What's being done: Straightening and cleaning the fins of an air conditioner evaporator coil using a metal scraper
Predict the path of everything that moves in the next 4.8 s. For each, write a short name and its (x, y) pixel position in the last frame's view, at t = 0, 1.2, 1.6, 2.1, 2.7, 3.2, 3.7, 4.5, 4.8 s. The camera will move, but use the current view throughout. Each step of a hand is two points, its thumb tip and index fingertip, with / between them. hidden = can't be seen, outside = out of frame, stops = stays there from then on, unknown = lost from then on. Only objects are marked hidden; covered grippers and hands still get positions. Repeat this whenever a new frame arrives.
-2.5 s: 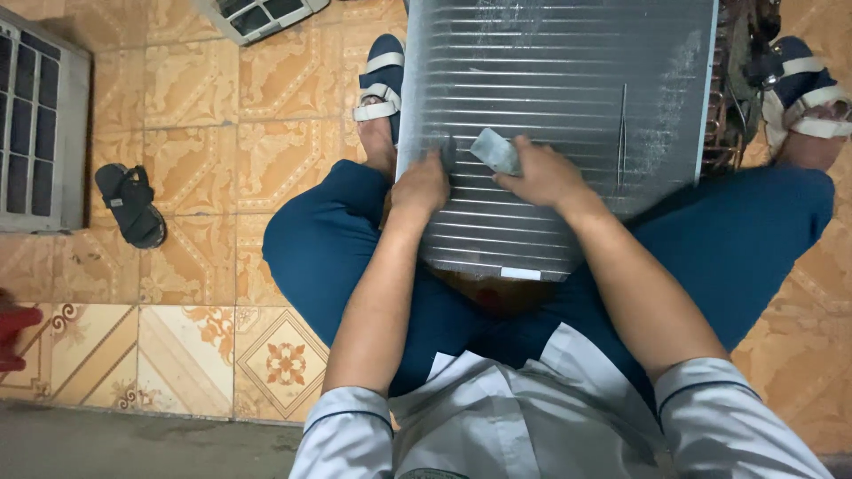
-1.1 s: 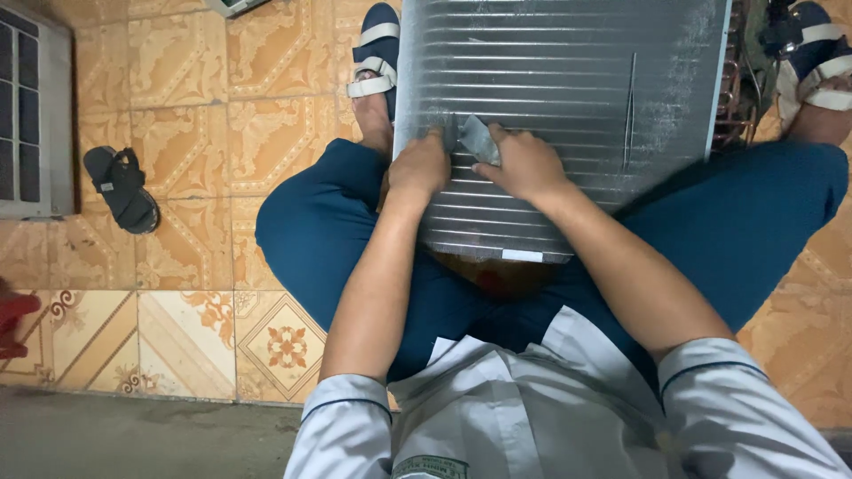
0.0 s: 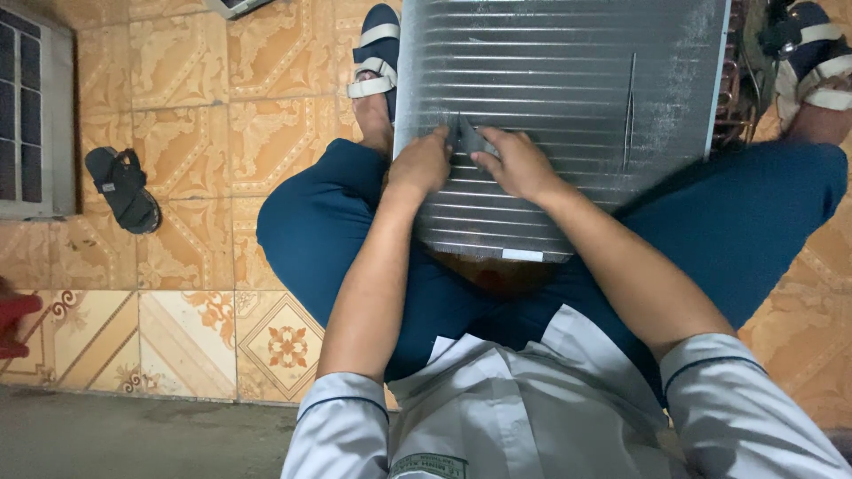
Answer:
right hand: (481, 157)/(476, 136) (486, 148)/(486, 129) (487, 151)/(486, 133) (484, 153)/(485, 136) (485, 147)/(487, 123) (486, 143)/(494, 135) (482, 149)/(488, 141) (480, 150)/(485, 141) (472, 156)/(475, 144)

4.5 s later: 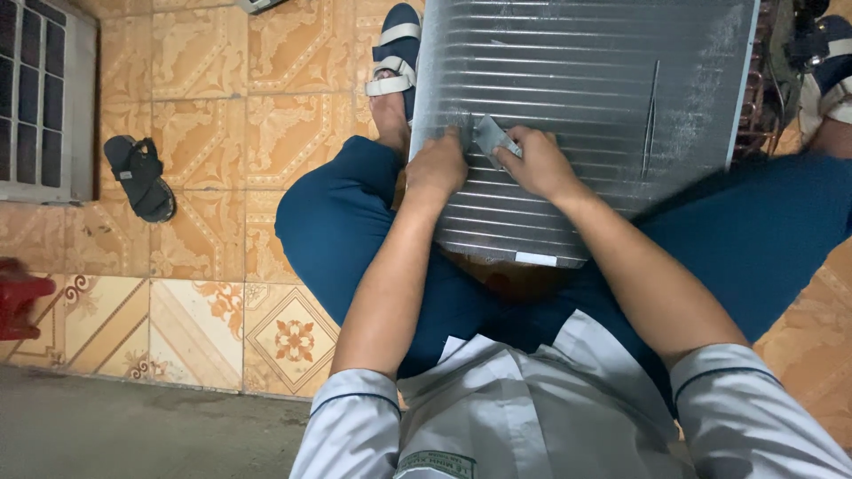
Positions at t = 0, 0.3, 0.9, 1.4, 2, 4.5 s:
gray flat metal scraper: (494, 138) (488, 141) (498, 128) (493, 131) (495, 129) (576, 143)
right hand: (496, 154)/(501, 145) (489, 159)/(491, 148) (492, 150)/(501, 130) (498, 147)/(498, 137) (502, 146)/(502, 138) (770, 381)/(729, 382)

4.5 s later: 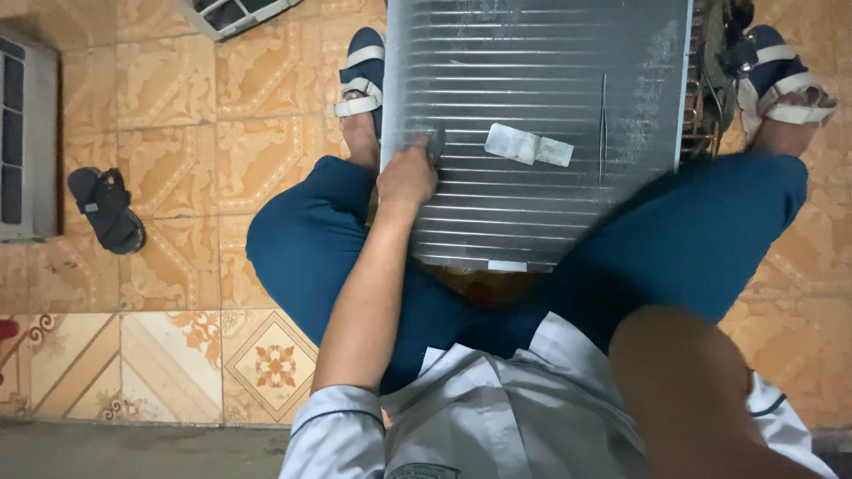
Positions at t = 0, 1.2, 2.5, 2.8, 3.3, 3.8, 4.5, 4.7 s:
gray flat metal scraper: (528, 146) (528, 146) (447, 151) (445, 171) stops
whitish flat scraper with blue mark: (435, 146) (504, 205) (473, 212) stops
long thin metal tweezers: (602, 128) (582, 106) (380, 128) (381, 130) (390, 138) (402, 137) (406, 134) (410, 136)
left hand: (430, 159)/(427, 144) (502, 194)/(498, 172) (409, 148)/(398, 151) (406, 151)/(394, 154) (416, 159)/(401, 159) (419, 157)/(405, 158) (420, 154)/(407, 152) (422, 154)/(411, 151)
right hand: (687, 357)/(652, 361) (587, 134)/(592, 131) (463, 163)/(469, 155) (462, 180)/(469, 173) stops

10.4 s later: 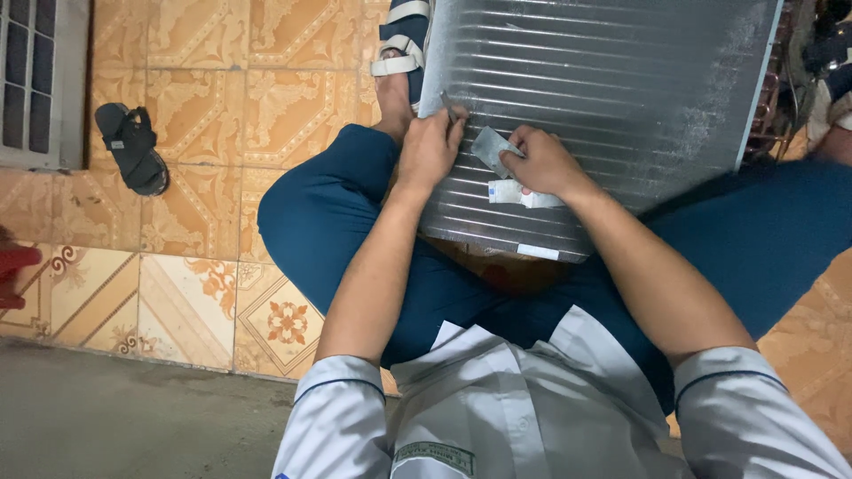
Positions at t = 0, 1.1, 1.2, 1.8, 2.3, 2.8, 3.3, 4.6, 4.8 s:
gray flat metal scraper: (493, 150) (493, 150) (493, 150) (492, 150) (493, 149) (493, 149) (498, 144) (507, 137) (506, 136)
right hand: (499, 165)/(509, 159) (501, 164)/(509, 158) (502, 162)/(509, 156) (502, 163)/(510, 157) (501, 164)/(510, 156) (502, 163)/(508, 156) (508, 154)/(515, 148) (518, 146)/(523, 143) (519, 146)/(523, 142)

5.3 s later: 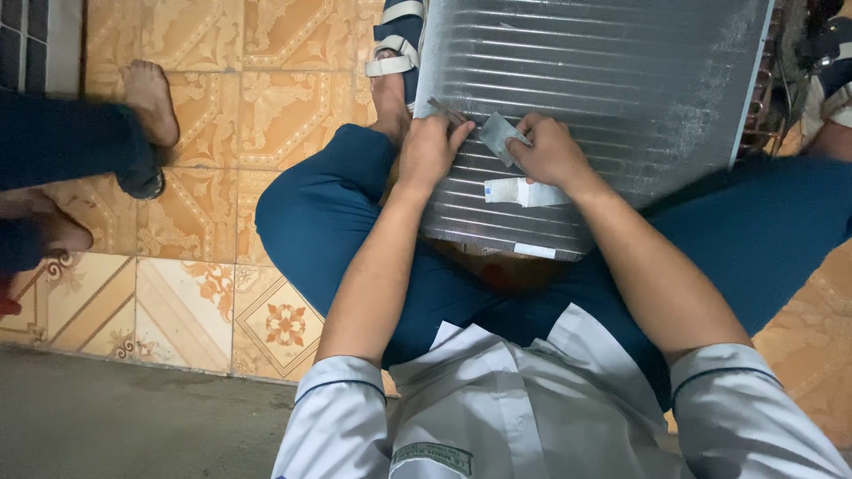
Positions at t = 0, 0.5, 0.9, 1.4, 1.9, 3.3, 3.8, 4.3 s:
long thin metal tweezers: (446, 112) (452, 109) (422, 107) (422, 105) (413, 100) (431, 107) stops
left hand: (476, 126)/(458, 137) (471, 119)/(465, 130) (448, 109)/(438, 121) (444, 111)/(437, 117) (444, 111)/(431, 121) (453, 118)/(446, 124) stops

